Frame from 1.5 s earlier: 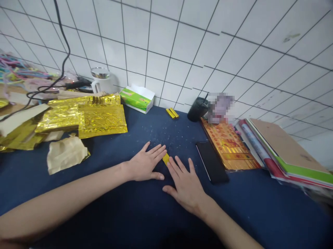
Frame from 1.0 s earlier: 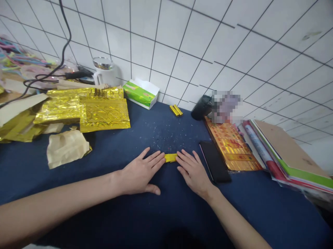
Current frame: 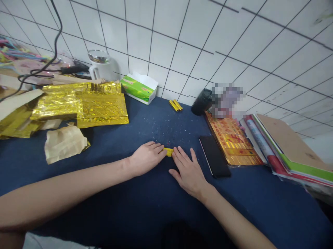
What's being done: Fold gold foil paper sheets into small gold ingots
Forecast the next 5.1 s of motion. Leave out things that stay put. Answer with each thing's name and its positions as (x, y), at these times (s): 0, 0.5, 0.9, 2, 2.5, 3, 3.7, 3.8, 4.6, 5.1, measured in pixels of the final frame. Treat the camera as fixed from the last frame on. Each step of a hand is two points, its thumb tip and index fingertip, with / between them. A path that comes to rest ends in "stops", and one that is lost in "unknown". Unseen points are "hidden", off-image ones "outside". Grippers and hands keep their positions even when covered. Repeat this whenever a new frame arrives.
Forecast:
small folded gold foil paper: (168, 151) (168, 149) (169, 152) (168, 152) (164, 146) (168, 153) (169, 153) (167, 152) (174, 146) (179, 145)
left hand: (161, 156)/(165, 153) (173, 171)/(171, 152) (165, 182)/(167, 153) (161, 166)/(168, 150) (169, 176)/(174, 151) (169, 174)/(172, 149) (164, 158)/(168, 150) (162, 154)/(167, 150) (172, 148)/(171, 141) (175, 138)/(170, 142)

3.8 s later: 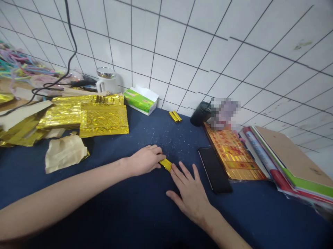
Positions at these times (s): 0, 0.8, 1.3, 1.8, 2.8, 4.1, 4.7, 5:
small folded gold foil paper: (166, 164) (172, 157) (176, 157) (176, 166) (170, 172) (175, 159) (174, 163) (172, 163)
left hand: (161, 166)/(166, 161) (169, 159)/(170, 153) (173, 150)/(168, 154) (177, 165)/(172, 167) (172, 158)/(165, 164) (170, 146)/(171, 146) (172, 148)/(166, 154) (171, 147)/(164, 155)
right hand: (169, 191)/(168, 170) (176, 167)/(173, 165) (175, 165)/(175, 170) (174, 171)/(175, 178) (173, 173)/(175, 189) (182, 165)/(181, 177) (178, 171)/(174, 183) (178, 173)/(172, 181)

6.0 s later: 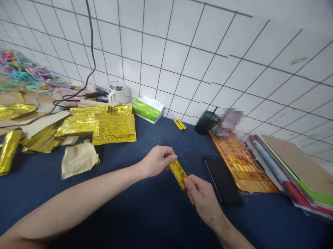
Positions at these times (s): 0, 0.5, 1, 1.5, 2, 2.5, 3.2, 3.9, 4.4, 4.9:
small folded gold foil paper: (178, 173) (181, 168) (179, 172) (180, 171) (185, 169) (180, 169) (182, 169) (178, 178) (172, 175) (172, 179)
left hand: (178, 156)/(173, 163) (175, 153)/(173, 160) (177, 160)/(175, 167) (176, 158)/(173, 165) (182, 161)/(183, 155) (176, 167)/(181, 156) (179, 161)/(177, 162) (175, 175)/(189, 160) (168, 170)/(170, 172) (168, 171)/(171, 174)
right hand: (184, 177)/(188, 193) (186, 175)/(185, 186) (184, 175)/(181, 182) (184, 175)/(181, 177) (191, 169)/(186, 177) (184, 174)/(181, 180) (191, 169)/(185, 172) (183, 176)/(178, 177) (185, 174)/(180, 174) (183, 179)/(179, 177)

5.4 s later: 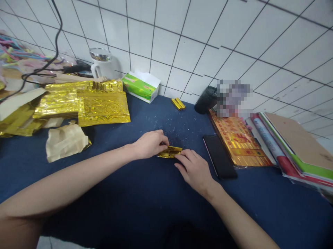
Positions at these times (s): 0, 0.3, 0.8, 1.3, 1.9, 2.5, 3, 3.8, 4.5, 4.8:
left hand: (166, 146)/(168, 148) (166, 143)/(168, 143) (162, 155)/(164, 153) (161, 152)/(163, 154) (160, 148)/(159, 147) (160, 145)/(160, 146) (167, 173)/(165, 150) (164, 166)/(170, 150) (164, 168)/(170, 151) (165, 169)/(170, 148)
right hand: (177, 163)/(175, 157) (178, 156)/(175, 155) (177, 153)/(175, 155) (178, 155)/(174, 157) (178, 151)/(176, 151) (178, 150)/(176, 152) (178, 152)/(174, 153) (172, 164)/(171, 154) (174, 171)/(173, 160) (175, 172)/(173, 162)

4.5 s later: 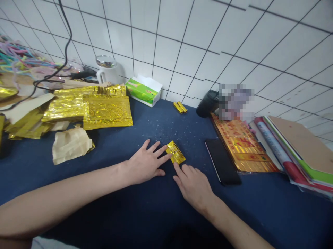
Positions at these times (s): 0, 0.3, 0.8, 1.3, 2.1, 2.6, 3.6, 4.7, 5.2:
small folded gold foil paper: (175, 153) (176, 153) (176, 153) (176, 154) (174, 154) (173, 156) (171, 159) stops
left hand: (165, 172)/(172, 155) (167, 173)/(172, 152) (174, 177)/(169, 146) (175, 186)/(175, 154) (174, 171)/(173, 158) (169, 166)/(167, 160) (165, 172)/(165, 164) (157, 168)/(165, 164) (163, 165)/(166, 164)
right hand: (175, 176)/(174, 165) (176, 177)/(175, 166) (174, 177)/(173, 166) (174, 178)/(173, 166) (183, 159)/(176, 156) (180, 167)/(174, 159) (176, 168)/(169, 168) (175, 157)/(173, 160) (176, 162)/(172, 162)

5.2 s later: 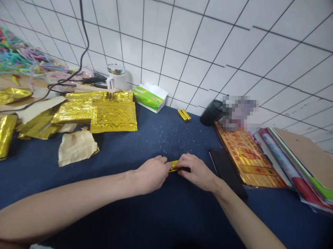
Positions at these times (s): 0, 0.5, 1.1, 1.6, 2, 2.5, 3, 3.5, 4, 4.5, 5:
small folded gold foil paper: (173, 165) (173, 167) (172, 167) (173, 166) (173, 167) (171, 167) (173, 166) (171, 169) (174, 163) (172, 167) (179, 175)
left hand: (166, 173)/(169, 172) (164, 169)/(168, 169) (164, 167)/(166, 167) (163, 173)/(166, 173) (162, 173)/(164, 175) (160, 182)/(168, 173) (172, 205)/(172, 176) (168, 209)/(174, 177) (169, 215)/(174, 176) (171, 215)/(174, 180) (180, 207)/(180, 169)
right hand: (179, 170)/(175, 171) (180, 166)/(174, 169) (181, 166)/(177, 168) (180, 167)/(178, 171) (179, 172)/(175, 172) (180, 171)/(174, 169) (180, 177)/(178, 158) (173, 194)/(172, 163) (167, 206)/(168, 167) (171, 183)/(173, 158) (168, 210)/(176, 174)

